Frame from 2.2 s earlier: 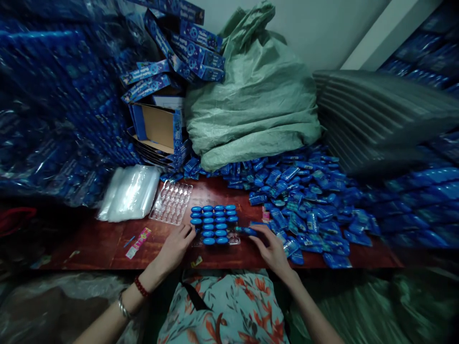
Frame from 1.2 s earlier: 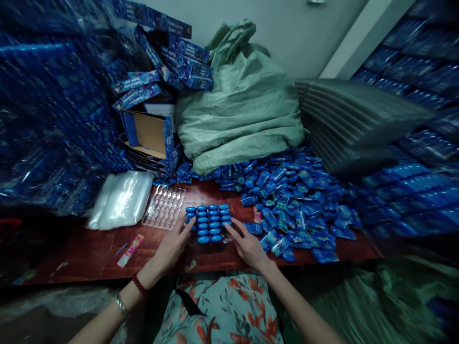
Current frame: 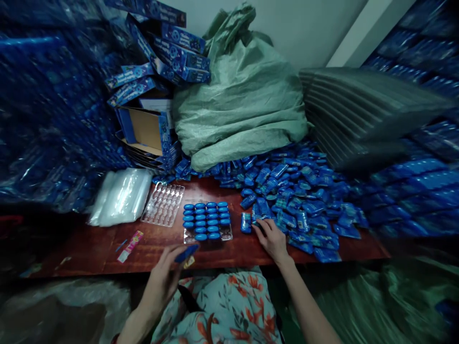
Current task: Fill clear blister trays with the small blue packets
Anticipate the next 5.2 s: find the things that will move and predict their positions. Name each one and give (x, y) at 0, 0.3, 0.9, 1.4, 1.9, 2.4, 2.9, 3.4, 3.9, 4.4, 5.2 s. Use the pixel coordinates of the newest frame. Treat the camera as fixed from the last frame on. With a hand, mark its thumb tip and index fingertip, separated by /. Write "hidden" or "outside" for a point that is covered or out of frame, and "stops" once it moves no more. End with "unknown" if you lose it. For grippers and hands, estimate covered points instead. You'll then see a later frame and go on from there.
small blue packet: (186, 253) (185, 234) (188, 232) (188, 229) hidden hidden hidden hidden hidden hidden hidden
small blue packet: (246, 223) (246, 223) (246, 223) (227, 229) (226, 230) hidden hidden hidden hidden hidden hidden
small blue packet: hidden hidden hidden hidden hidden hidden (192, 208) (183, 242) (181, 238) (187, 239) (187, 234)
small blue packet: hidden hidden hidden hidden hidden (246, 225) (241, 214) (238, 240) (234, 246) (235, 248) (231, 236)
left hand: (180, 261)/(188, 248) (174, 240)/(185, 230) (186, 241)/(195, 231) (189, 242)/(193, 228) (187, 237)/(193, 225) (244, 197)/(240, 191) (190, 213)/(192, 212) (178, 246)/(181, 237) (178, 241)/(179, 236) (177, 244)/(187, 237) (179, 236)/(187, 233)
right hand: (255, 226)/(255, 220) (251, 225)/(248, 219) (254, 209)/(244, 201) (233, 231)/(227, 227) (226, 235)/(219, 230) (251, 222)/(249, 213) (244, 223)/(241, 213) (249, 245)/(241, 234) (240, 234)/(238, 231) (243, 246)/(241, 243) (235, 238)/(232, 231)

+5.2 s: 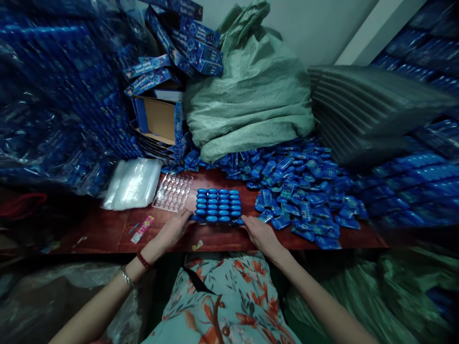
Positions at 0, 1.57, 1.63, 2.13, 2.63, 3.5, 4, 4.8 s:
clear blister tray: (218, 208) (217, 203) (216, 202) (223, 218) (413, 203) outside stops
clear blister tray: (173, 193) (173, 193) (173, 193) (173, 193) (173, 193) (173, 193) (175, 191) (213, 221)
left hand: (190, 220)/(197, 218) (197, 193)/(191, 181) unknown
right hand: (242, 224)/(239, 217) (243, 197)/(241, 186) (247, 199)/(244, 190) (243, 217)/(245, 206) outside outside (235, 221)/(225, 217) (324, 236)/(355, 231)

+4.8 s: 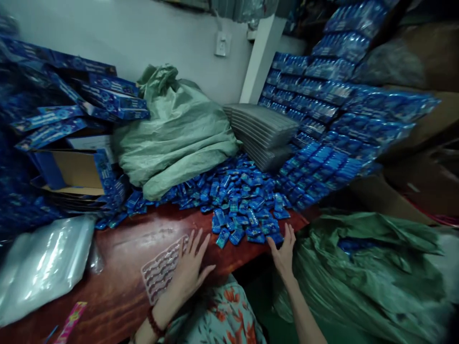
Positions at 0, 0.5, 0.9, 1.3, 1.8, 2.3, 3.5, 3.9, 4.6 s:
small blue packet: hidden hidden (227, 223) (155, 262) (154, 265) (156, 259) (160, 260) stops
small blue packet: hidden (237, 240) (240, 240) (228, 238) (207, 241) (176, 247) (179, 254) (178, 255) (182, 244)
left hand: (209, 261)/(208, 236) (218, 243)/(220, 233) (225, 237)/(233, 229) (155, 265)/(154, 257) (150, 260)/(148, 252) (149, 271)/(155, 259) (153, 269)/(166, 256) (152, 271)/(164, 257) (152, 270)/(164, 260)
right hand: (269, 237)/(285, 223) (240, 242)/(234, 235) (248, 246)/(241, 239) (230, 245)/(230, 236) (213, 243)/(204, 236) (184, 248)/(175, 246) (188, 257)/(179, 247) (187, 255)/(180, 248) (175, 255)/(171, 255)

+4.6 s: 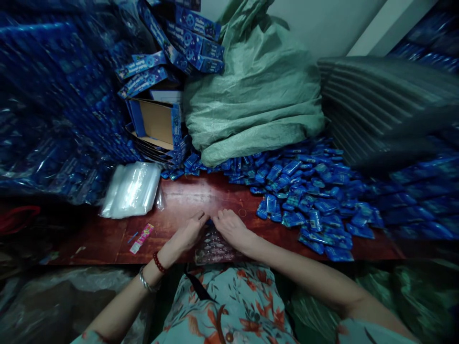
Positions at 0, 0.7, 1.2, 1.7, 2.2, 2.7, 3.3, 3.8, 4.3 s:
clear blister tray: (214, 244) (229, 240) (230, 225) stops
small blue packet: (209, 221) (213, 224) (224, 206) stops
small blue packet: hidden hidden hidden hidden (230, 225) (220, 213) stops
small blue packet: hidden hidden hidden (274, 199) (263, 220) (233, 214) stops
left hand: (200, 226)/(210, 222) (212, 236)/(213, 223) (219, 236)/(224, 229) (267, 214)/(266, 203) (226, 230)/(231, 219) (211, 217)/(217, 211) (213, 219)/(225, 217) (209, 210)/(219, 201) (265, 193)/(265, 191)
right hand: (221, 222)/(216, 220) (245, 216)/(241, 215) (289, 278)/(282, 281) (271, 200)/(275, 195) (259, 217)/(259, 209) (240, 219)/(231, 211) (239, 220)/(228, 209) (247, 216)/(241, 205) (270, 219)/(270, 209)

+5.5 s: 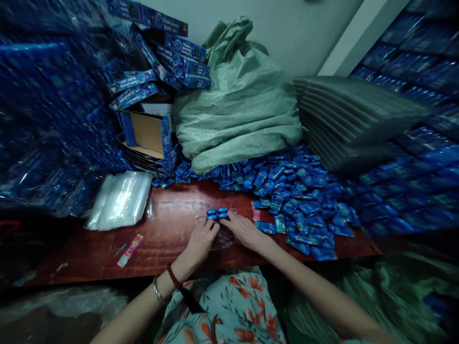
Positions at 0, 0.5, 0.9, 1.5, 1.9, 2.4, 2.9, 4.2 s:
clear blister tray: (217, 231) (217, 231) (217, 231) (217, 231) (217, 231) (217, 231) (217, 231) (210, 218)
small blue packet: hidden hidden hidden (198, 235) (210, 234) (214, 232) (210, 228) (208, 215)
small blue packet: hidden hidden hidden (233, 234) (225, 231) (224, 229) hidden (218, 213)
left hand: (212, 231)/(218, 229) (209, 232)/(215, 218) (261, 207)/(262, 202) (203, 239)/(201, 234) (209, 236)/(211, 232) (208, 230)/(214, 228) (205, 230)/(211, 223) (242, 214)/(245, 210)
right hand: (229, 227)/(220, 224) (254, 229)/(249, 221) (267, 235)/(260, 225) (240, 238)/(232, 231) (233, 235)/(225, 235) (234, 232)/(224, 225) (221, 228)/(216, 226) (275, 223)/(269, 222)

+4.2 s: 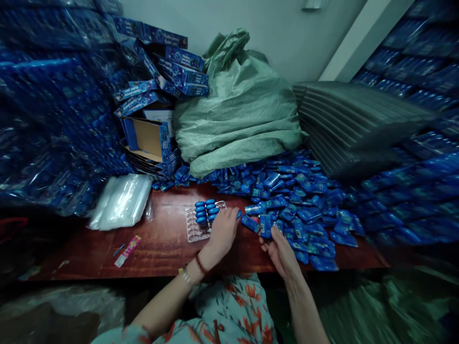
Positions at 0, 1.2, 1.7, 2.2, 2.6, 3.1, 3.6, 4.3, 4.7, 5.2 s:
small blue packet: (237, 215) (194, 231) (203, 228) (205, 224) stops
small blue packet: (265, 226) (213, 225) (213, 224) (213, 222) (213, 221) (211, 220) (215, 223) stops
small blue packet: (250, 224) (250, 224) (250, 224) (250, 224) (250, 224) (250, 224) (250, 224) (200, 240) (197, 238) (201, 234)
small blue packet: hidden hidden hidden hidden hidden (253, 210) (256, 209) (237, 231) (228, 237) (230, 251)
left hand: (237, 218)/(240, 214) (189, 235)/(196, 229) (194, 233)/(202, 226) (202, 232)/(210, 226) (200, 228)/(208, 220) (200, 229)/(209, 220) (235, 238)/(242, 230) (197, 244)/(200, 239) (191, 233)/(191, 229) (196, 237)/(204, 230)
right hand: (270, 228)/(264, 227) (218, 226)/(215, 226) (215, 226)/(216, 228) (212, 228)/(213, 231) (217, 225)/(211, 223) (212, 226)/(212, 227) (261, 219)/(254, 211) (243, 234)/(240, 227) (234, 228)/(234, 225) (234, 241)/(232, 237)

